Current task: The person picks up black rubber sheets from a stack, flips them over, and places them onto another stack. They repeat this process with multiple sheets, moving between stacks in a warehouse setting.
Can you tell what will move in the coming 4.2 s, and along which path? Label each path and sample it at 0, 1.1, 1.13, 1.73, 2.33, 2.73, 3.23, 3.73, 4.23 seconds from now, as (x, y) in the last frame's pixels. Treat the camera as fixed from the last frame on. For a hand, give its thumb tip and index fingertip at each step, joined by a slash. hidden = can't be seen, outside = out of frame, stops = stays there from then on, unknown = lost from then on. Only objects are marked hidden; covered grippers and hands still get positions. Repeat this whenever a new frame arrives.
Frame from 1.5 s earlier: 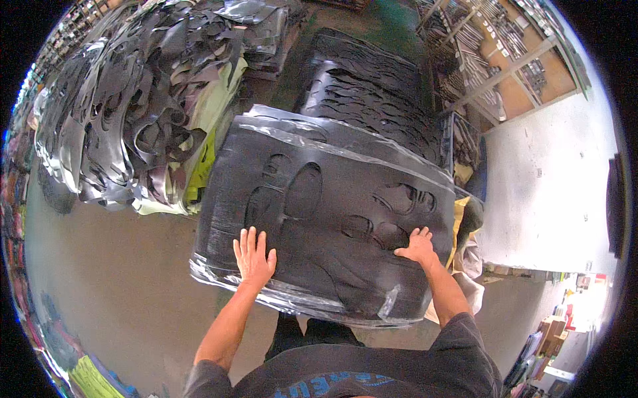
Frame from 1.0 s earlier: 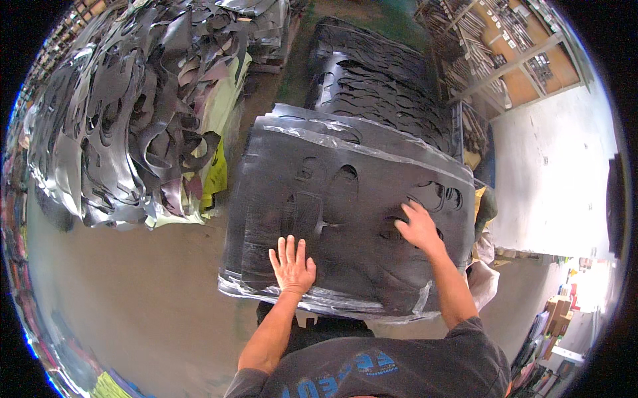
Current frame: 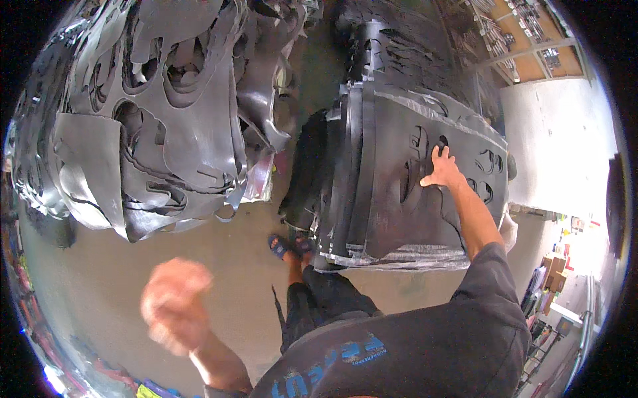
left hand: (161, 313)/(183, 298) outside outside (181, 340)/(199, 340) (277, 262)/(287, 264) (279, 252)/(289, 253) (300, 231)/(303, 229) (308, 189)/(306, 183) (314, 193)/(314, 189)
right hand: (424, 185)/(438, 146) (374, 218)/(376, 202) (358, 226)/(355, 211) (310, 243)/(311, 233) (301, 196)/(309, 184) (309, 204)/(315, 196) (317, 204)/(320, 200) (327, 197)/(336, 192) (327, 184)/(325, 174)

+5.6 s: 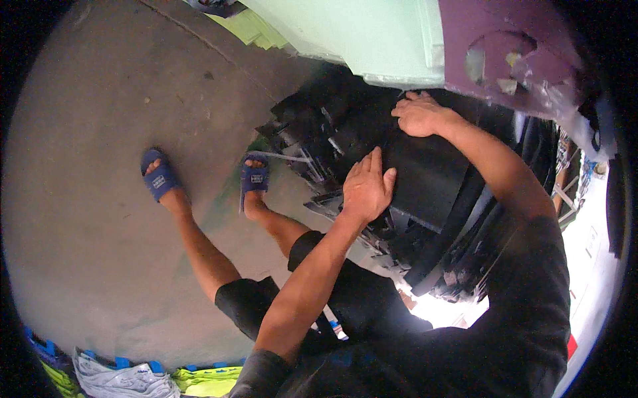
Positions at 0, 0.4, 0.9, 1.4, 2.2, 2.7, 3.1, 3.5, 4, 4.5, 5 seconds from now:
left hand: (390, 169)/(374, 146) (394, 168)/(374, 147) (396, 175)/(377, 150) (384, 179)/(367, 156) (234, 242)/(221, 232) (198, 266)/(185, 265) (190, 276)/(179, 259) (194, 273)/(180, 264) (191, 269)/(181, 268) (193, 264)/(182, 265) (169, 316)/(172, 315)
right hand: (405, 122)/(397, 115) (379, 90)/(361, 72) (380, 80)/(370, 69) (405, 103)/(396, 96) (380, 98)/(378, 94) (370, 98)/(371, 95) (369, 97)/(370, 92) (377, 102)/(374, 100) (379, 107)/(375, 103) (372, 102)/(369, 98) (355, 166)/(351, 151)

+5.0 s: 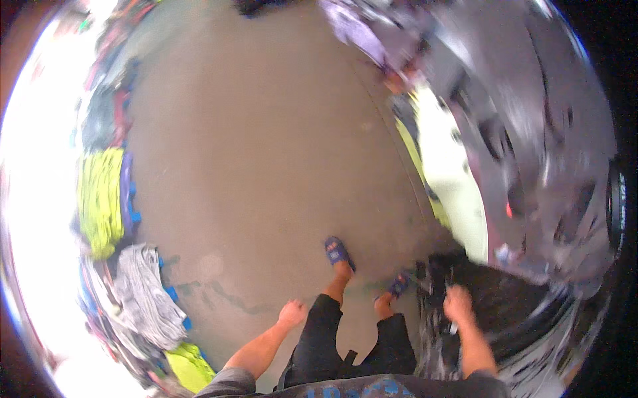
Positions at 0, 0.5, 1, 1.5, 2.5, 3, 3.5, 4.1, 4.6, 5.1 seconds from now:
left hand: (304, 306)/(300, 308) (283, 336)/(288, 340) (199, 217)/(204, 223) (180, 180)/(179, 185) unknown
right hand: (447, 298)/(450, 292) (421, 279)/(421, 274) (292, 112)/(295, 118) (252, 55)/(252, 58) outside (179, 16)/(182, 17) outside (161, 2)/(161, 3) (156, 11)/(157, 11) (131, 21)/(132, 21)

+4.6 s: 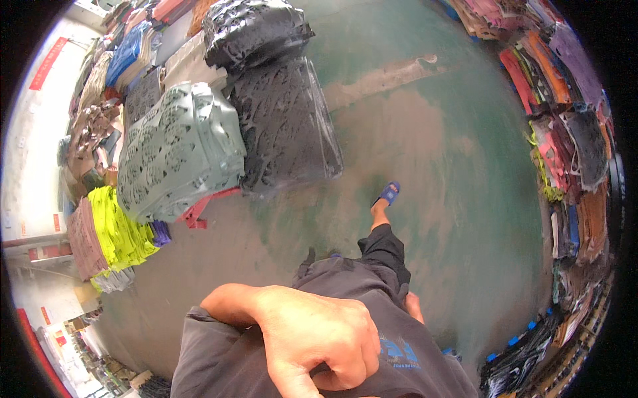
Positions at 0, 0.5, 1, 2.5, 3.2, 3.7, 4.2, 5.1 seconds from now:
black perforated rubber sheets: (256, 32) (256, 32) (256, 32) (255, 29) (239, 17) (233, 17) (237, 14) (232, 8)
left hand: outside/(313, 376) outside unknown
right hand: (400, 294)/(398, 295) (469, 149)/(466, 151) (434, 99)/(435, 102) (295, 19)/(304, 23) outside (267, 8)/(270, 16) outside/(276, 3) outside

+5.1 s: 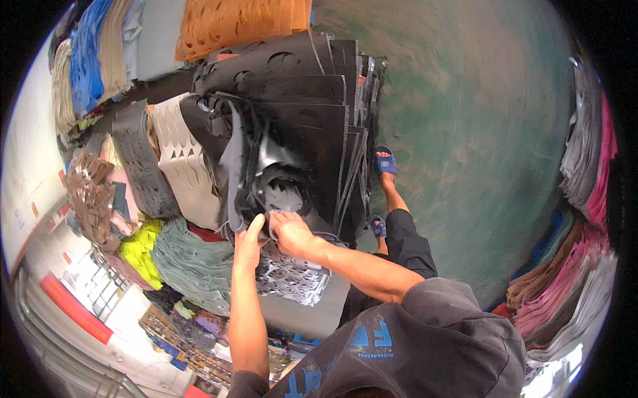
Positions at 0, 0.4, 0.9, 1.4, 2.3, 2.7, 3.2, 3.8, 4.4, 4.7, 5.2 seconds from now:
black perforated rubber sheets: (249, 164) (260, 182) (258, 180) (248, 165) (231, 133) (217, 132) (235, 126) (219, 165) (224, 178) (228, 171) (199, 193)
black and red patterned rubber sheet: hidden hidden (225, 56) (225, 56) (225, 56) (225, 56) (225, 56) (253, 135) (256, 147) (265, 152) (338, 201)
black rubber sheets with oval cuts: hidden hidden hidden hidden hidden (271, 38) (271, 38) (271, 38) (271, 38) (269, 65) (251, 157)
left hand: (259, 217)/(260, 210) (269, 215)/(276, 213) (279, 234)/(284, 234) (308, 218)/(307, 219) (278, 167)/(284, 175) (262, 182)/(276, 175) (275, 151)/(285, 156) (244, 172)/(265, 173) (272, 181)/(277, 186) (277, 171)/(279, 177) (284, 202)/(287, 207)
right hand: (280, 234)/(269, 213) (318, 207)/(323, 192) (364, 109)/(366, 101) (329, 114)/(334, 90) (323, 56)/(337, 42) (271, 176)/(273, 173) (297, 120)/(296, 115) (281, 174)/(282, 170) (281, 196)/(281, 191) (327, 52)/(340, 54) (268, 209)/(266, 204)

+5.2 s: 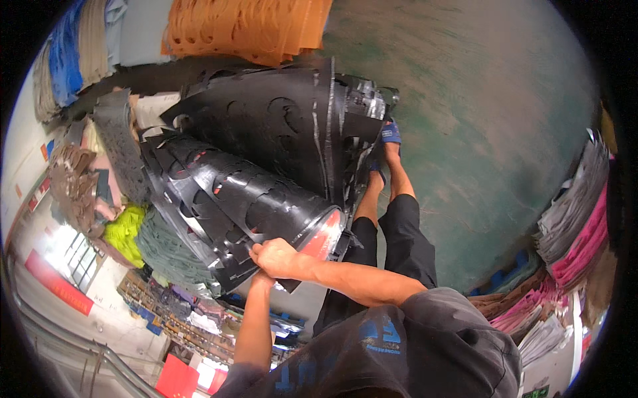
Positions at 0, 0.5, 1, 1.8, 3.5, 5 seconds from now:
black perforated rubber sheets: (194, 234) (204, 226) (212, 218) (245, 217) (270, 196) (270, 196)
black and red patterned rubber sheet: (322, 237) (334, 236) (341, 225) (320, 227) hidden hidden
black rubber sheets with oval cuts: (244, 199) (243, 195) (241, 191) (244, 134) (249, 151) hidden
left hand: (274, 241)/(274, 238) (290, 260)/(286, 255) (281, 245)/(285, 239) (286, 228)/(286, 223) (371, 227)/(370, 205) (360, 340)/(361, 336)
right hand: (262, 261)/(260, 255) (271, 262)/(265, 254) (266, 264)/(269, 251) (286, 170)/(286, 158) (489, 201)/(492, 202) (310, 315)/(311, 318)

